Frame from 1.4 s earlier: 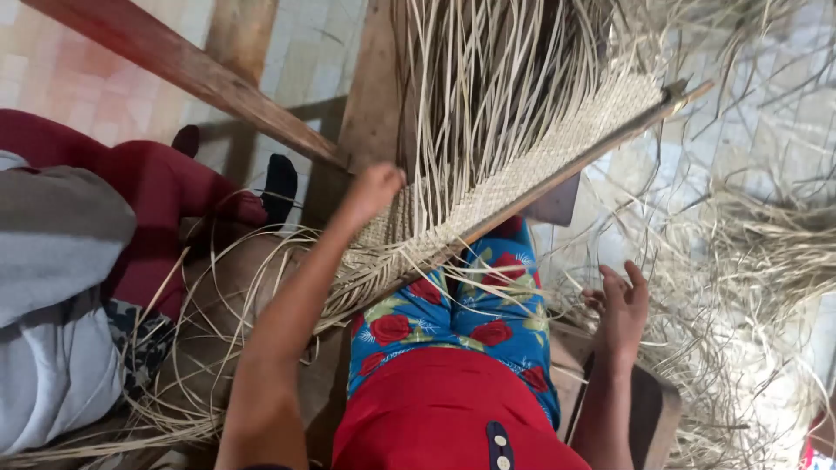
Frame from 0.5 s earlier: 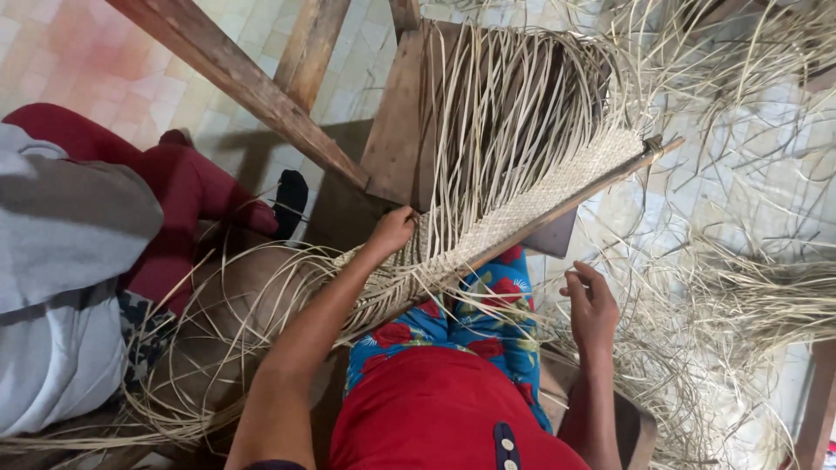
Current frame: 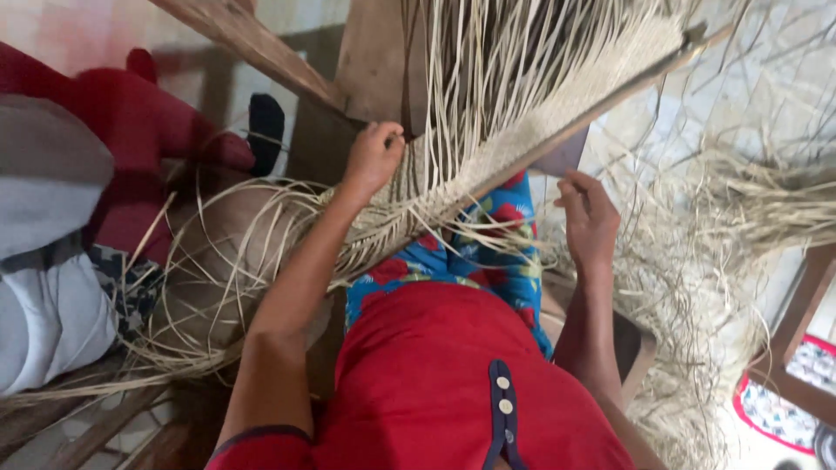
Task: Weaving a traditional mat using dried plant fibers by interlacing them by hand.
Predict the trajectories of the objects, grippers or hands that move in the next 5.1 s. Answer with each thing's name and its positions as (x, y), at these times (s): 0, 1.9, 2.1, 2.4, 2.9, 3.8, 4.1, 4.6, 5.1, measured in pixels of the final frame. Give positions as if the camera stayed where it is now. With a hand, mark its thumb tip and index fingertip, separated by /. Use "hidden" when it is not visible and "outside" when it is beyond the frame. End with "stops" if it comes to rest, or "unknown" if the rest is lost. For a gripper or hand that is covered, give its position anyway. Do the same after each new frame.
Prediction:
partly woven fiber mat with loose strands: (483, 159) (460, 165) stops
left hand: (402, 138)/(400, 131) (176, 303)/(188, 288) (146, 314)/(134, 348) (290, 201)/(296, 226) (415, 191)/(421, 187) (419, 192)/(421, 191) (422, 198)/(420, 203) (425, 192)/(425, 196) (424, 190)/(424, 189)
right hand: (569, 184)/(572, 174) (462, 184)/(458, 176) (455, 182)/(451, 176) (454, 179)/(451, 175) (439, 177)/(437, 176) (441, 203)/(441, 205) (434, 198)/(430, 191) (434, 183)/(431, 182) (443, 208)/(449, 200)

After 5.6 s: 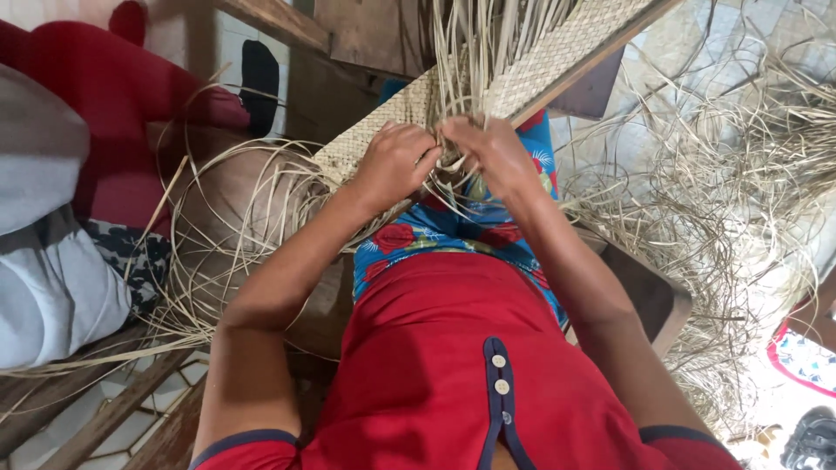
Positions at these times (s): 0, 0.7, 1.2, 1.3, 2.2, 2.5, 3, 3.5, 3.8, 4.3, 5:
left hand: (440, 151)/(433, 154) (441, 140)/(440, 140) (446, 139)/(441, 142) (447, 140)/(439, 145) (449, 126)/(447, 130) (452, 127)/(437, 138) (452, 119)/(437, 128) (461, 126)/(446, 135) (462, 125)/(449, 134) outside (427, 8)/(394, 44)
right hand: (446, 128)/(451, 134) (467, 156)/(472, 159) (459, 144)/(461, 150) (458, 124)/(463, 138) (466, 151)/(471, 154) (462, 116)/(461, 119) (467, 106)/(478, 119) (502, 129)/(541, 96) (457, 152)/(459, 141) (530, 183)/(535, 166) (599, 197)/(609, 192)

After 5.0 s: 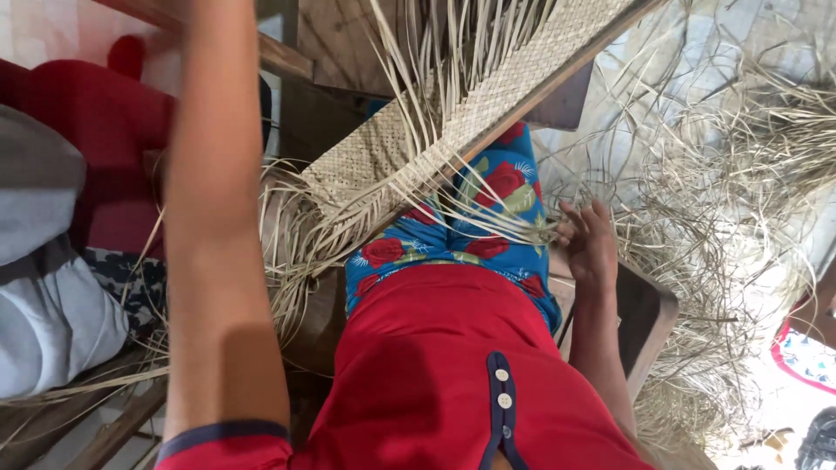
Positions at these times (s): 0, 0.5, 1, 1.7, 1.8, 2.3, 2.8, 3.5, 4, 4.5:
left hand: (402, 39)/(375, 72) (436, 114)/(433, 120) (461, 146)/(418, 130) (421, 183)/(396, 190) (390, 190)/(370, 199) (204, 322)/(202, 327) (374, 179)/(364, 160) (405, 158)/(404, 161) (409, 157)/(408, 160) (414, 162)/(417, 163)
right hand: (585, 207)/(596, 202) (480, 156)/(478, 139) (447, 136)/(447, 131) (309, 302)/(300, 294) (323, 289)/(305, 275) (456, 139)/(447, 131) (446, 137)/(438, 130) (413, 139)/(411, 140) (415, 197)/(420, 195) (424, 154)/(423, 157)

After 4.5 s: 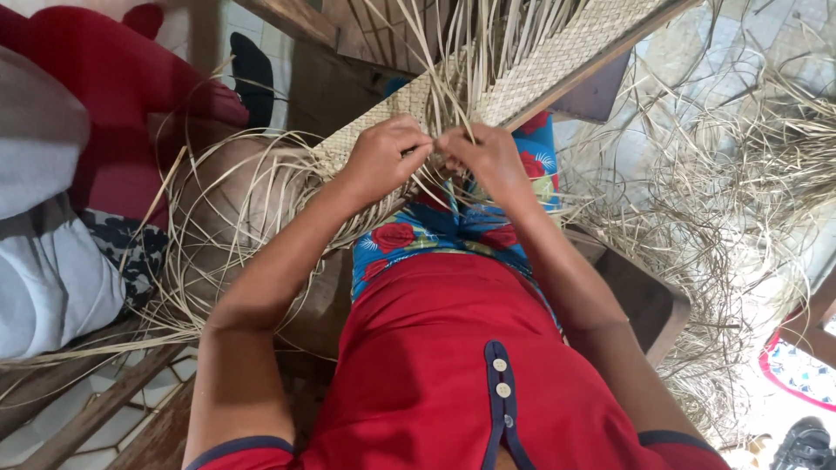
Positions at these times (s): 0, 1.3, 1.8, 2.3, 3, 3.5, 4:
left hand: (430, 146)/(432, 147) (437, 142)/(431, 142) (437, 130)/(427, 139) (444, 132)/(444, 129) (446, 123)/(441, 129) (450, 125)/(448, 133) (451, 124)/(453, 117)
right hand: (442, 138)/(440, 141) (447, 128)/(447, 122) (450, 130)/(466, 133) (456, 153)/(470, 154) (460, 106)/(468, 115) (470, 144)/(481, 152) (478, 99)/(474, 90)

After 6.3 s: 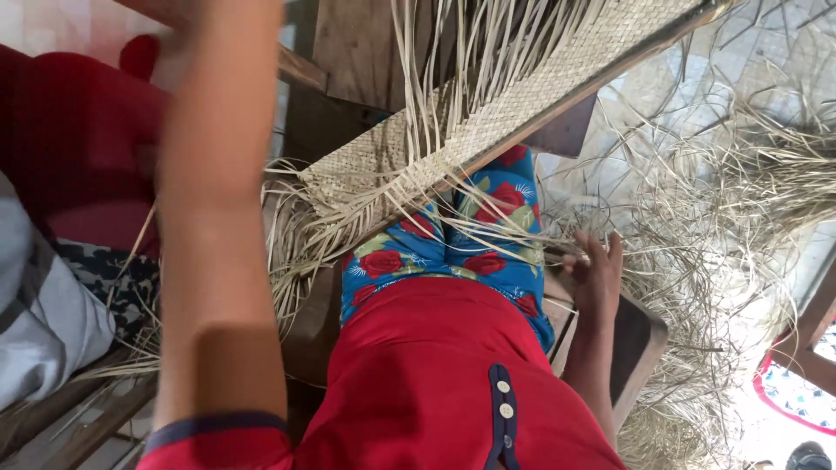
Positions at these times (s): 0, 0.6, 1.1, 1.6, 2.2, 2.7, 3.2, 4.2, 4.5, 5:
partly woven fiber mat with loose strands: (462, 136) (461, 143) (467, 146) (463, 149) (461, 138) (455, 151) (456, 142) (451, 136) (450, 136) (448, 143)
right hand: (592, 235)/(612, 233) (487, 152)/(488, 147) (486, 157)/(492, 148) (509, 165)/(522, 160) (452, 162)/(452, 158) (308, 311)/(294, 304) (458, 156)/(456, 148) (448, 153)/(448, 148) (417, 151)/(414, 148) (426, 174)/(436, 183)

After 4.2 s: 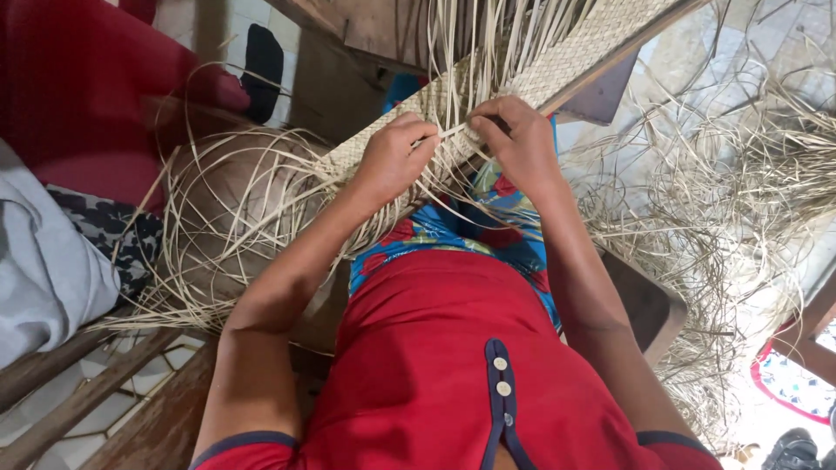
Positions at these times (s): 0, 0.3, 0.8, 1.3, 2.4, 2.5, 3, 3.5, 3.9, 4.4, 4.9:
left hand: (438, 141)/(440, 134) (432, 143)/(434, 144) (429, 144)/(427, 150) (437, 140)/(433, 143) (442, 143)/(442, 143) (441, 143)/(441, 144) (445, 136)/(443, 135) (450, 139)/(446, 143) (450, 135)/(447, 140) (458, 133)/(443, 148) (458, 138)/(457, 141)
right hand: (472, 121)/(471, 115) (440, 116)/(437, 113) (449, 141)/(458, 151) (460, 177)/(466, 179) (451, 121)/(459, 117) (457, 121)/(464, 119) (451, 169)/(459, 163) (462, 146)/(468, 151) (471, 94)/(485, 105) (476, 152)/(487, 164) (490, 104)/(491, 100)

